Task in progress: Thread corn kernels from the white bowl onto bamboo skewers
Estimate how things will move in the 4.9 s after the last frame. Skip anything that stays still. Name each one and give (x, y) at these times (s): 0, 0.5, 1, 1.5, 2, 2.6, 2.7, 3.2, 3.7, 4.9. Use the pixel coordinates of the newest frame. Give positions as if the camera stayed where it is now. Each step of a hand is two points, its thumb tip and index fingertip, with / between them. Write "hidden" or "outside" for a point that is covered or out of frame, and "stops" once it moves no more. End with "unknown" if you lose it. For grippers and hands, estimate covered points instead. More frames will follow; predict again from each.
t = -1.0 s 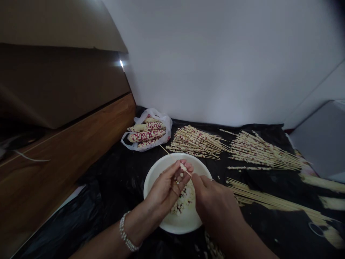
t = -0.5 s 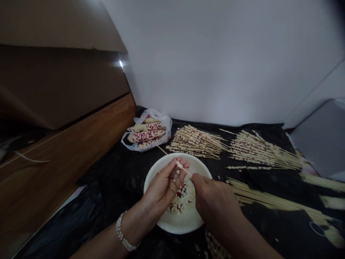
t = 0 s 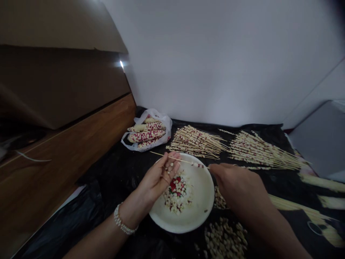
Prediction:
bamboo skewer with corn kernels: (204, 167) (241, 198) (246, 196) (246, 195) (247, 188) (250, 189) (249, 188) (245, 191) (245, 192) (251, 199)
handful of corn kernels: hidden hidden hidden (188, 197) (175, 178) (176, 170) (175, 170) (171, 168) (173, 169) (174, 169)
left hand: (170, 156)/(174, 153) (187, 167)/(192, 162) (186, 204)/(194, 181) (184, 205)/(192, 205) (182, 169)/(186, 171) (184, 162)/(188, 156) (184, 160)/(185, 156) (180, 157)/(179, 151) (180, 155)/(182, 153) (182, 159)/(180, 154)
right hand: (220, 174)/(215, 179) (205, 175)/(196, 162) (208, 171)/(200, 159) (207, 173)/(199, 161) (209, 165)/(205, 151) (206, 167)/(202, 169) (206, 167)/(202, 167) (204, 171)/(196, 161) (202, 172)/(197, 161) (209, 177)/(198, 163)

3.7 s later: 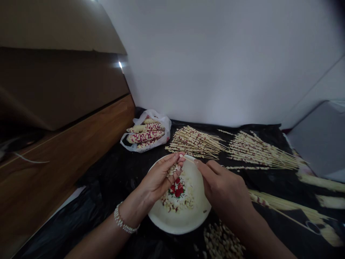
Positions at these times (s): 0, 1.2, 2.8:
bamboo skewer with corn kernels: (244, 193) (250, 200) (243, 188)
right hand: (202, 173)/(196, 162) (208, 178)/(198, 164) (214, 177)/(210, 175)

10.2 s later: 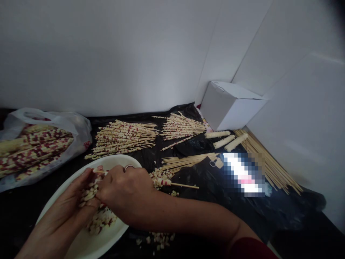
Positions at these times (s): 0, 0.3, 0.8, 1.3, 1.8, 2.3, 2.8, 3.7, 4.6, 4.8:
bamboo skewer with corn kernels: (151, 181) (151, 180) (150, 181) (156, 182) (151, 188) (153, 185) (151, 185) (148, 188) (151, 187) (151, 187)
handful of corn kernels: (91, 191) (90, 192) (89, 193) (87, 197) (77, 206) (71, 208) (69, 212) (59, 211) stops
left hand: (98, 175)/(101, 169) (98, 175)/(102, 166) (95, 174)/(103, 164) (94, 196)/(91, 175) (84, 182)/(85, 177) (86, 195)/(85, 180) (81, 188)/(85, 179) (69, 187)/(71, 177) stops
right hand: (110, 186)/(111, 187) (108, 186)/(111, 187) (109, 184)/(111, 185) (106, 186)/(108, 189) (104, 189)/(99, 194) (111, 181)/(106, 183) (106, 185)/(103, 188) (104, 188)/(100, 192) (107, 188)/(100, 189) (106, 189)/(99, 192)

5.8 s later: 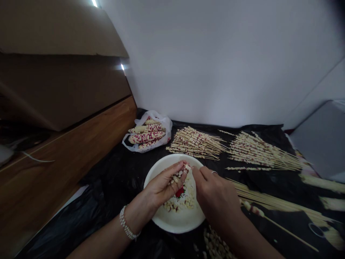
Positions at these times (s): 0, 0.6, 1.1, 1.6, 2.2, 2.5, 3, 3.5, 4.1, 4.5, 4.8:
left hand: (183, 166)/(183, 161) (181, 169)/(181, 158) (178, 164)/(177, 158) (177, 164)/(176, 156) (177, 164)/(175, 156) (178, 165)/(175, 155) (183, 168)/(182, 161) (182, 169)/(184, 163) (179, 164)/(178, 158) stops

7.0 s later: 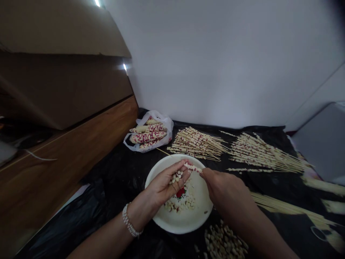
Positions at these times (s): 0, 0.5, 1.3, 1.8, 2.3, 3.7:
bamboo skewer with corn kernels: (208, 174) (242, 201) (251, 191) (241, 195) (241, 196) (242, 201)
left hand: (182, 166)/(183, 159) (186, 167)/(189, 163) (184, 168)/(187, 161) (181, 165)/(181, 158) (180, 164)/(180, 155) (178, 162)/(179, 156)
right hand: (210, 180)/(205, 184) (201, 180)/(191, 166) (206, 172)/(199, 168) (208, 179)/(195, 167) (207, 178)/(195, 169) (205, 180)/(195, 167)

